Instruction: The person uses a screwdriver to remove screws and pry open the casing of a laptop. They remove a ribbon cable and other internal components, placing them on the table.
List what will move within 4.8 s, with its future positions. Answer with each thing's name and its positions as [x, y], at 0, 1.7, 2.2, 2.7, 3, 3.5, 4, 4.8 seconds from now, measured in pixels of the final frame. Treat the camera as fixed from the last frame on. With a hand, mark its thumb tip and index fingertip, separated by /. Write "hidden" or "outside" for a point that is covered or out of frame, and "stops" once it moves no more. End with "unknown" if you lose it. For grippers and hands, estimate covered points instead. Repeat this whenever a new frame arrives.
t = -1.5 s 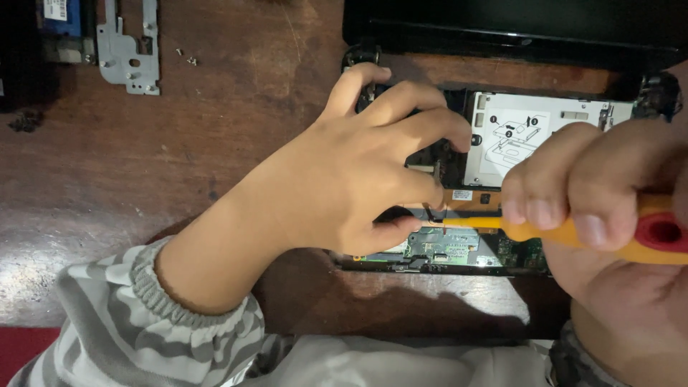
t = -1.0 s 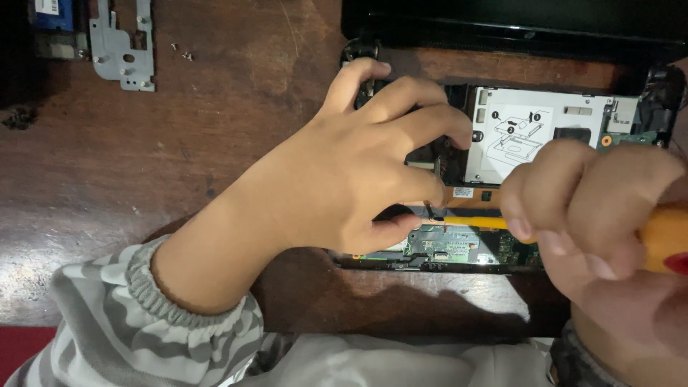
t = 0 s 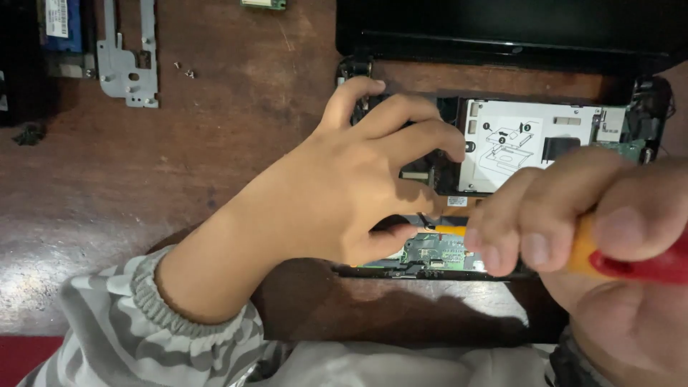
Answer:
yellow screwdriver with red cap: [548, 243] hidden hidden [621, 262] [606, 280] [591, 271] [579, 300] [591, 287]
small silver screw: [421, 229] [190, 77] [194, 70] hidden hidden hidden hidden hidden
left hand: [419, 225]/[430, 216] [172, 60]/[173, 65] [154, 54]/[173, 69] [314, 117]/[313, 95] [410, 237]/[411, 205] [405, 245]/[410, 203] [411, 248]/[410, 202] [401, 247]/[403, 199]

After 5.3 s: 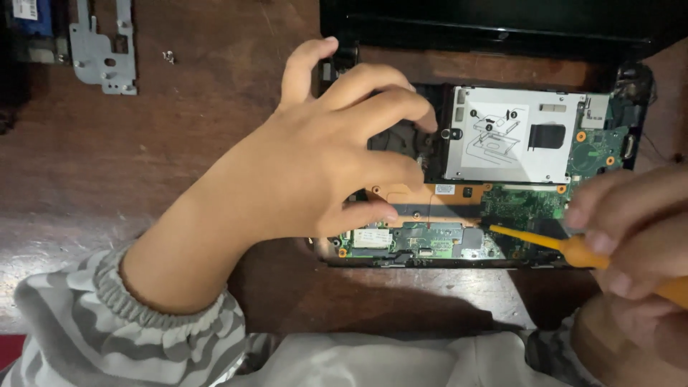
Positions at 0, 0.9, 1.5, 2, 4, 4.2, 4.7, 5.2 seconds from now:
yellow screwdriver with red cap: [586, 253] [569, 248] [583, 265] [594, 256] [593, 253] [596, 245] outside outside
small silver screw: [479, 224] [473, 218] [476, 219] [475, 221] [477, 219] [484, 219] [507, 232] [487, 222]
left hand: [392, 216]/[396, 191] [391, 211]/[392, 202] [390, 210]/[407, 203] [389, 212]/[380, 200] [397, 201]/[380, 200] [413, 206]/[398, 197] [439, 202]/[415, 194] [469, 211]/[467, 202]
right hand: [677, 300]/[616, 283] [652, 297]/[634, 275] [621, 298]/[656, 346] [647, 309]/[650, 228] [654, 280]/[656, 253] outside/[680, 270] outside outside

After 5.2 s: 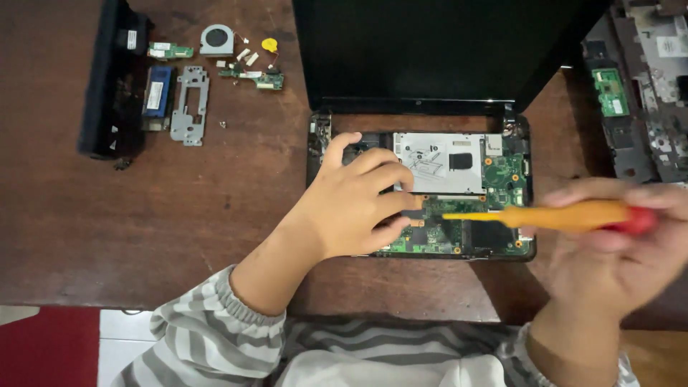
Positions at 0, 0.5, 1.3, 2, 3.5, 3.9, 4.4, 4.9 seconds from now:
copper heatsink plate: [413, 213] [414, 219] hidden hidden hidden [388, 219] stops
left hand: [408, 216]/[407, 210] [414, 228]/[422, 216] [413, 208]/[420, 211] [415, 182]/[420, 197] [420, 170]/[436, 171] [420, 204]/[425, 206] [402, 171]/[418, 177] [365, 144]/[364, 140]
right hand: [602, 232]/[623, 194] [635, 232]/[640, 206] [625, 232]/[633, 208] [622, 241]/[632, 217] [613, 244]/[630, 215] [612, 243]/[629, 220] stops

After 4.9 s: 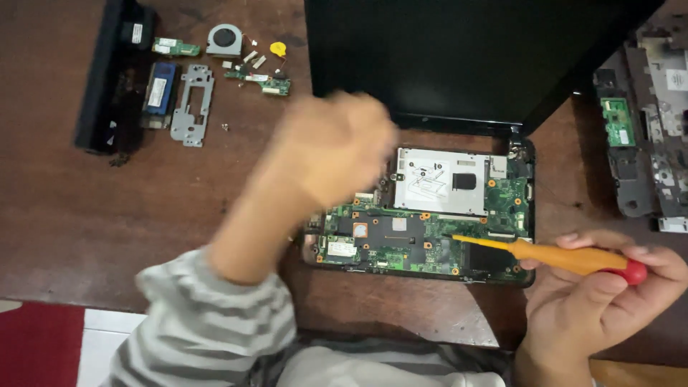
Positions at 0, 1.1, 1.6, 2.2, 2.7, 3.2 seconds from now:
yellow screwdriver with red cap: [543, 254] [540, 254] [538, 256] [520, 267] [529, 268] [537, 268]
left hand: [367, 155]/[366, 151] [213, 124]/[219, 124] [204, 123]/[223, 115] [365, 258]/[357, 215] [368, 238]/[367, 230] [373, 240]/[374, 224]
right hand: [612, 278]/[634, 255] [618, 278]/[639, 253] [607, 280]/[629, 253] [579, 282]/[607, 256] [594, 286]/[616, 260] [606, 287]/[629, 264]

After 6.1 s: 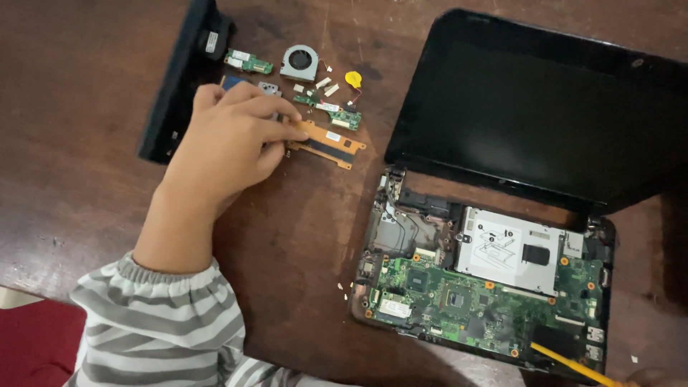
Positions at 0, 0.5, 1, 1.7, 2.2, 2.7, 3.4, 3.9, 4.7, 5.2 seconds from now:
yellow screwdriver with red cap: hidden hidden [611, 384] [589, 383] [582, 382] [592, 373] [604, 372] [597, 361] [604, 364] [614, 377]
small white-labelled wireless card: [394, 309] [394, 309] [387, 303] [386, 292] [304, 137] [305, 134] [307, 141] [308, 132] stops
left hand: [278, 136]/[303, 138] [307, 167]/[323, 158] [388, 311]/[381, 297] [384, 295]/[376, 294] [288, 127]/[294, 136] [299, 128]/[298, 120] [296, 140]/[287, 122] [297, 136]/[288, 118] [294, 137]/[291, 122] [303, 132]/[298, 103]

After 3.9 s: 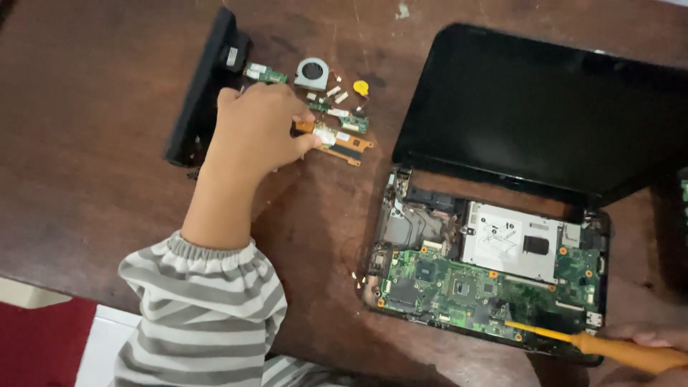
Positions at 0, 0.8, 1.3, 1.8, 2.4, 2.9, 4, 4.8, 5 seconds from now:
yellow screwdriver with red cap: [607, 348] [614, 350] [623, 354] [668, 377] [674, 373] hidden outside outside outside
thin black antenna wire: [406, 224] [406, 224] [406, 224] [411, 226] [417, 229] [416, 215] hidden [430, 217] [431, 216]
left hand: [315, 139]/[306, 123] [312, 141]/[308, 127] [321, 135]/[316, 109] [419, 275]/[396, 242] [396, 241]/[381, 250] [397, 219]/[371, 226] [452, 257]/[444, 238] [438, 249]/[437, 268] [438, 251]/[437, 267]
right hand: [648, 347]/[649, 340] outside/[656, 341] outside outside outside/[684, 384] unknown

